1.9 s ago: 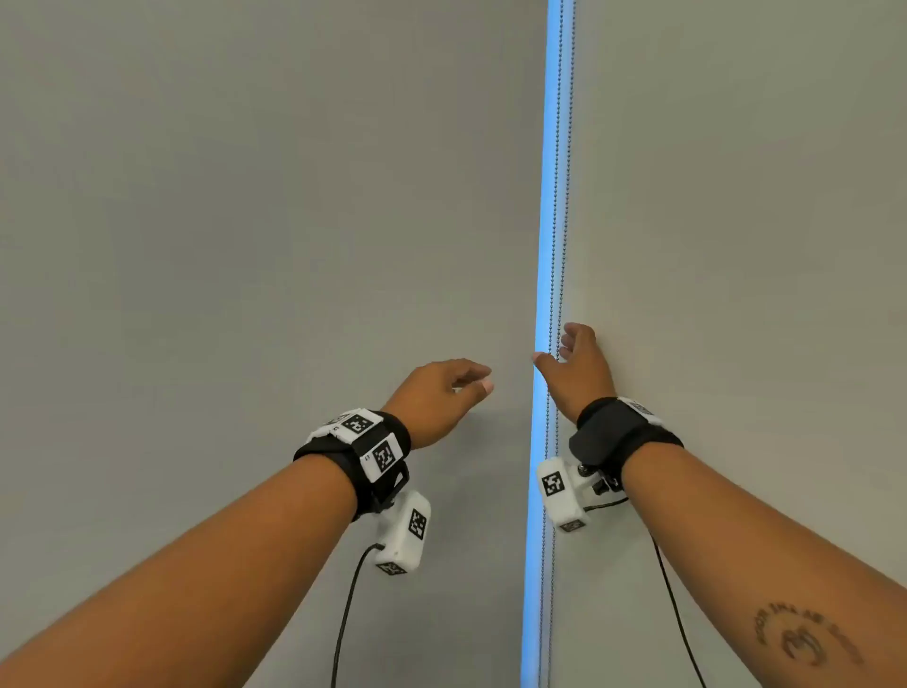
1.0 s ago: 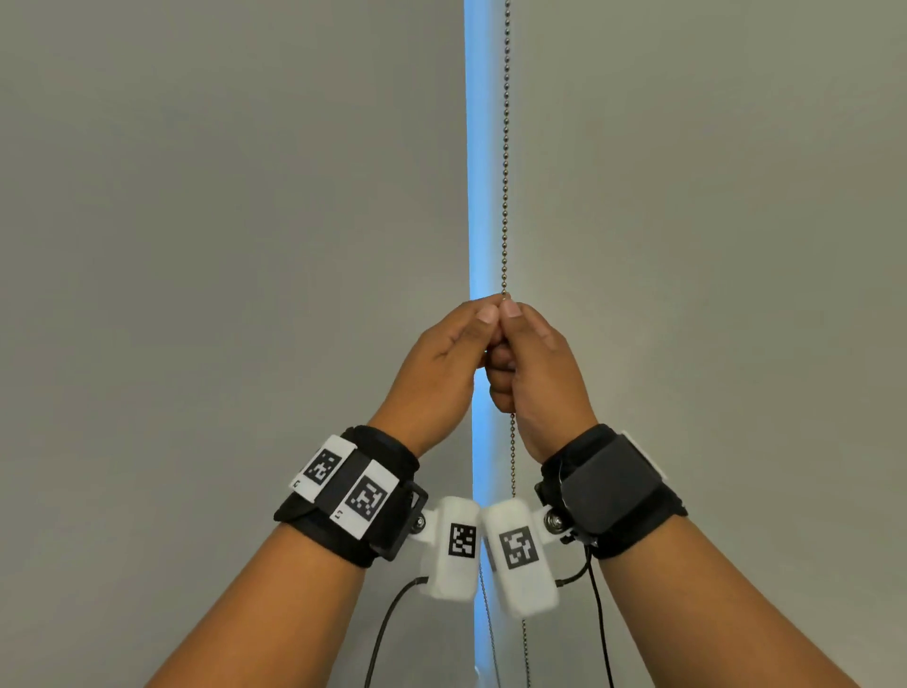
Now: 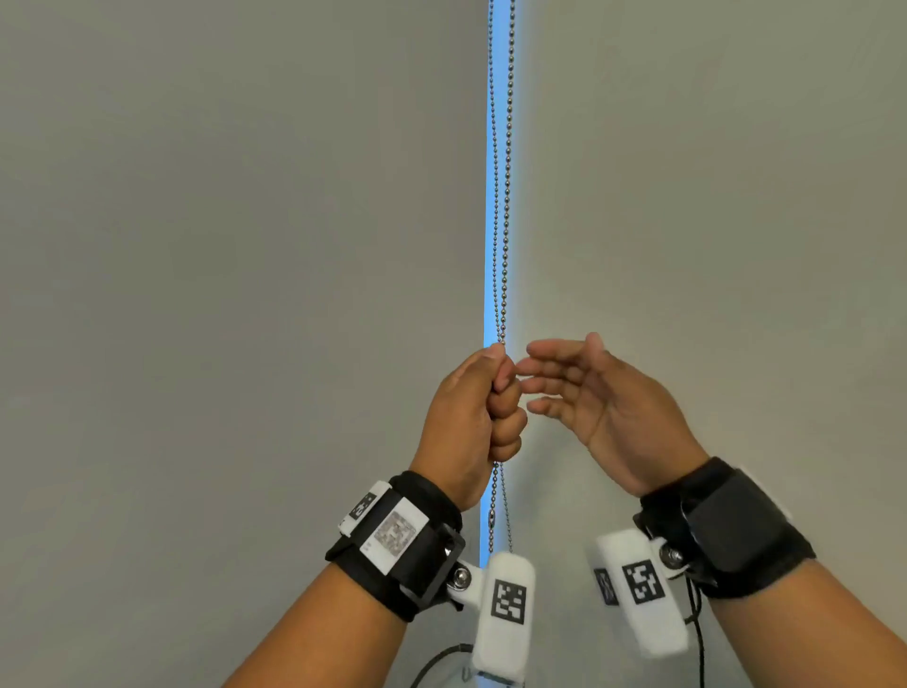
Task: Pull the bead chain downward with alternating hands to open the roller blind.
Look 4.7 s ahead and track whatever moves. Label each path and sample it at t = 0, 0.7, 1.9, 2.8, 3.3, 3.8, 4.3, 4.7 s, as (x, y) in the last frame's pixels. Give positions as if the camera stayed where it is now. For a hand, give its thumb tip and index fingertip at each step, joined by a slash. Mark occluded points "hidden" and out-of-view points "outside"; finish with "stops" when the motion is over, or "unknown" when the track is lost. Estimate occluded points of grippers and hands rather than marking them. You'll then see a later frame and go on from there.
metal bead chain: (503, 333) (549, 341) (503, 385) (509, 394) (516, 341) (523, 315) (514, 376) (521, 333)
gray roller blind: (244, 333) (243, 402) (267, 341) (251, 284) (237, 233) (240, 188) (237, 145) (235, 96)
left hand: (495, 352)/(493, 391) (452, 394)/(494, 396) (502, 405)/(513, 431) (512, 266)/(500, 312) (510, 344)/(504, 391) (479, 304)/(516, 329) (515, 256)/(517, 295) (518, 350)/(511, 392)
right hand: (596, 332)/(533, 352) (552, 322)/(566, 381) (528, 254)/(531, 312) (519, 371)/(491, 395) (532, 202)/(523, 262) (533, 293)/(534, 354) (510, 363)/(521, 417) (552, 261)/(511, 285)

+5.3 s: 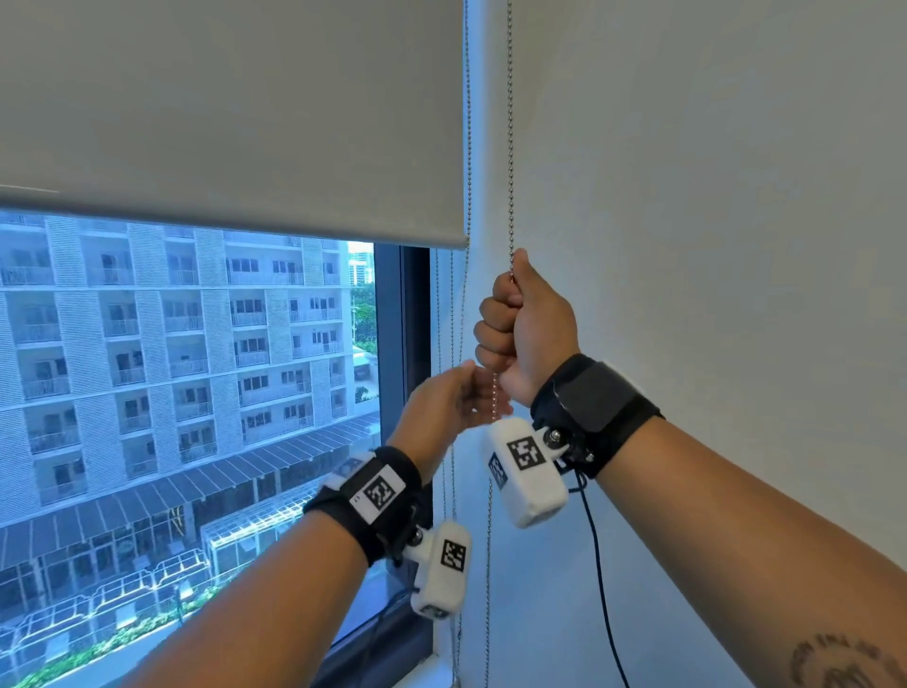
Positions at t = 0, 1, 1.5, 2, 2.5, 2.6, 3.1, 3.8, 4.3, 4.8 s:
metal bead chain: (495, 383) (478, 386) (500, 318) (505, 289) (467, 340) (469, 349) (486, 278) (489, 279) (467, 316) (484, 181)
gray roller blind: (234, 113) (280, 63) (371, 55) (430, 36) (447, 29) (446, 28) hidden hidden hidden outside
left hand: (469, 366)/(503, 389) (485, 271)/(475, 313) (505, 319)/(512, 355) (457, 313)/(489, 324) (475, 252)/(469, 267) (473, 248)/(465, 270) (484, 295)/(480, 315) (456, 235)/(489, 269) (485, 191)/(475, 233) (487, 230)/(496, 259)
right hand: (522, 255)/(522, 306) (513, 301)/(479, 325) (508, 196)/(505, 243) (512, 273)/(517, 322) (467, 339)/(469, 381) (471, 343)/(454, 369) (500, 165)/(468, 200) (497, 256)/(502, 310) (471, 313)/(465, 337) (504, 48)/(481, 104)

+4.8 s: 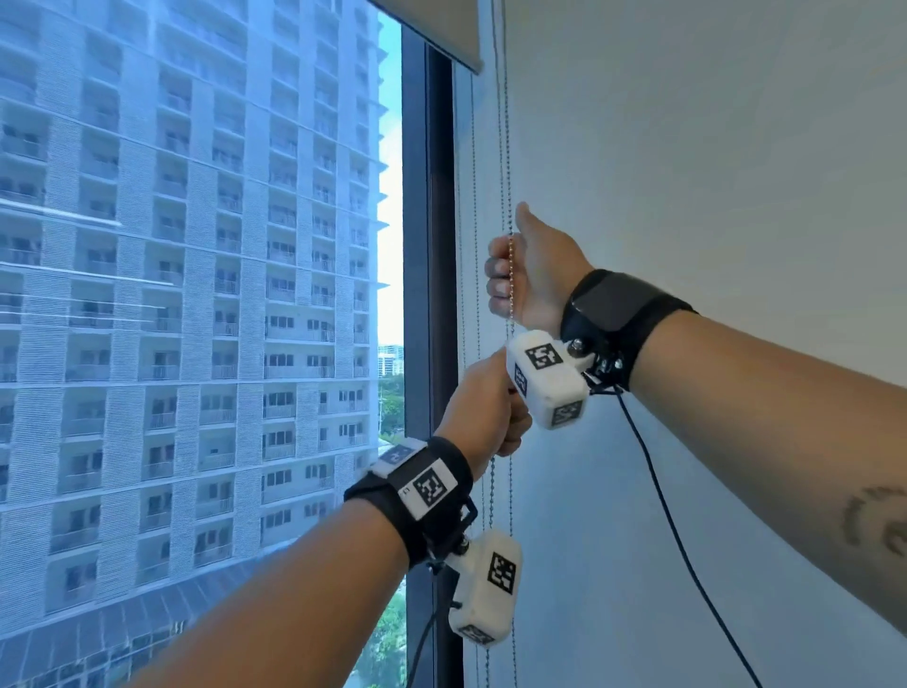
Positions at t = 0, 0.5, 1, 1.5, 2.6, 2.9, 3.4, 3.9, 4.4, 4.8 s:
metal bead chain: (510, 319) (515, 228) (496, 312) (517, 193) (495, 204) (483, 78) (484, 85) (471, 85) (460, 149) (460, 204)
gray roller blind: (442, 24) outside outside outside outside outside outside outside outside outside
left hand: (514, 363)/(526, 393) (482, 373)/(504, 400) (492, 201)/(506, 232) (511, 227)/(520, 251) (496, 70)/(499, 86) (487, 134)/(496, 131) (477, 125)/(486, 130) outside/(494, 2) (465, 61)/(482, 49) (457, 116)/(475, 111)
right hand: (524, 208)/(504, 254) (524, 235)/(528, 285) (495, 317)/(514, 357) (527, 94)/(493, 131) (501, 184)/(493, 203) (516, 20)/(490, 58) outside (471, 93)/(485, 114) (517, 0)/(480, 51) (487, 55)/(488, 69)

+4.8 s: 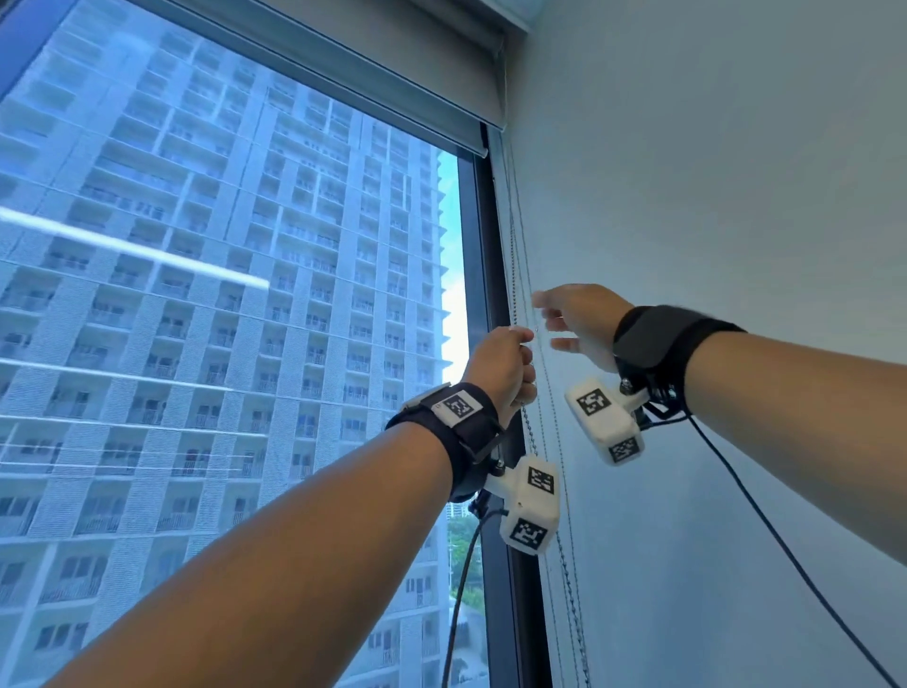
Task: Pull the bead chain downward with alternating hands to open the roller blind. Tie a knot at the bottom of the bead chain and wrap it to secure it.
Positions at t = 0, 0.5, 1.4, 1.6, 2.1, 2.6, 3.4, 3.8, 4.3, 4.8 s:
metal bead chain: (524, 411) (503, 539) outside outside outside outside outside outside outside outside
left hand: (516, 345)/(529, 343) (494, 452)/(507, 452) outside outside outside outside outside outside outside outside
right hand: (533, 299)/(536, 305) (536, 480)/(551, 483) (534, 622)/(524, 665) outside outside outside outside outside outside outside

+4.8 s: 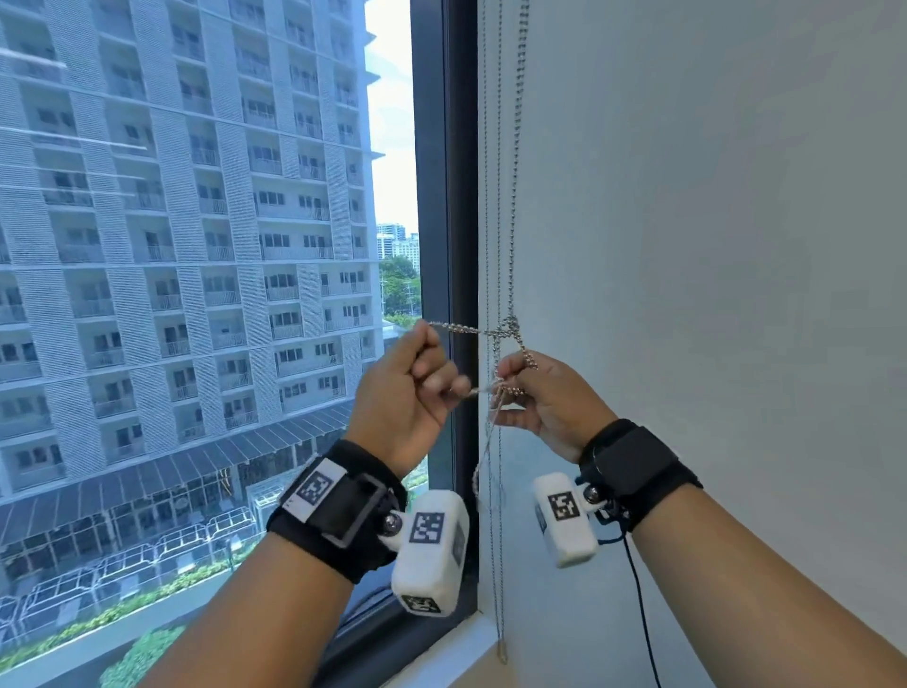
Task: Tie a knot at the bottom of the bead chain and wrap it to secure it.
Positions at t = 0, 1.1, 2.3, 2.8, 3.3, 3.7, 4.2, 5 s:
metal bead chain: (507, 331) (522, 403) (501, 164) (494, 207) (519, 210) (540, 213) (558, 219) (577, 268)
left hand: (425, 324)/(436, 343) (503, 427)/(484, 364) (471, 239)/(486, 218) (517, 180)/(527, 229) (510, 246)/(524, 246) (542, 223)/(547, 241) (520, 235)/(506, 260) (562, 344)/(566, 373)
right hand: (507, 384)/(497, 378) (530, 427)/(512, 410) (491, 162)/(489, 158) (510, 201)/(518, 193) (519, 224)/(529, 224) (553, 226)/(549, 255) (565, 257)/(567, 274) (573, 281)/(559, 288)

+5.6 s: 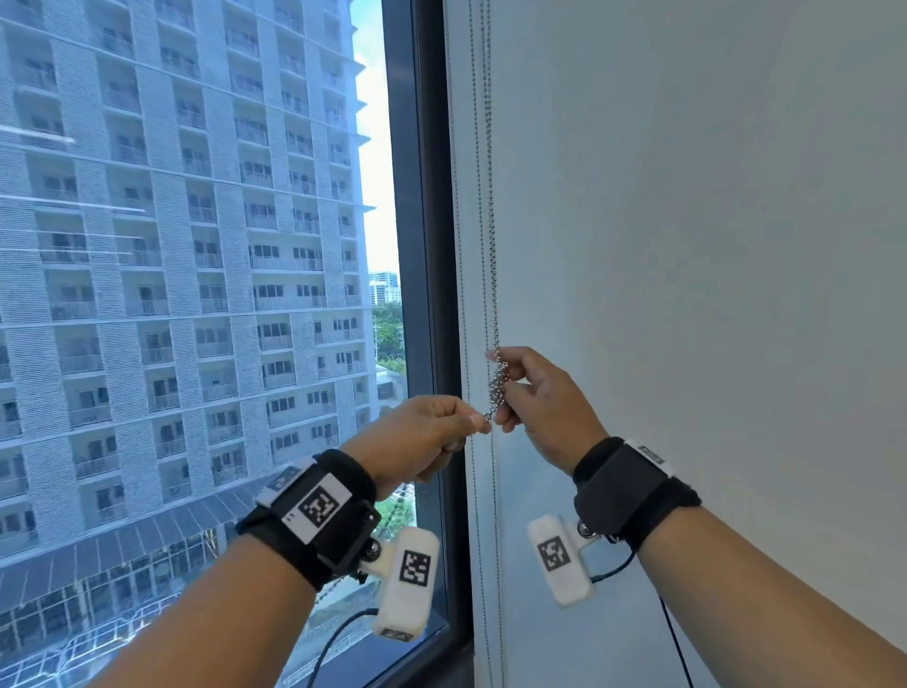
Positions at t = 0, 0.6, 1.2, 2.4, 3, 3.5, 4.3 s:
metal bead chain: (497, 380) (492, 379) (450, 136) (451, 104) (472, 119) (467, 147) (474, 253)
left hand: (481, 421)/(478, 435) (471, 367)/(510, 336) (376, 176)/(408, 154) (474, 119)/(478, 153) (476, 137)/(491, 143) (440, 135)/(431, 165) (470, 313)/(463, 339)
right hand: (513, 385)/(488, 355) (483, 386)/(470, 391) (470, 124)/(469, 140) (466, 98)/(463, 139) (483, 135)/(485, 142) (474, 190)/(476, 198) (488, 238)/(492, 244)

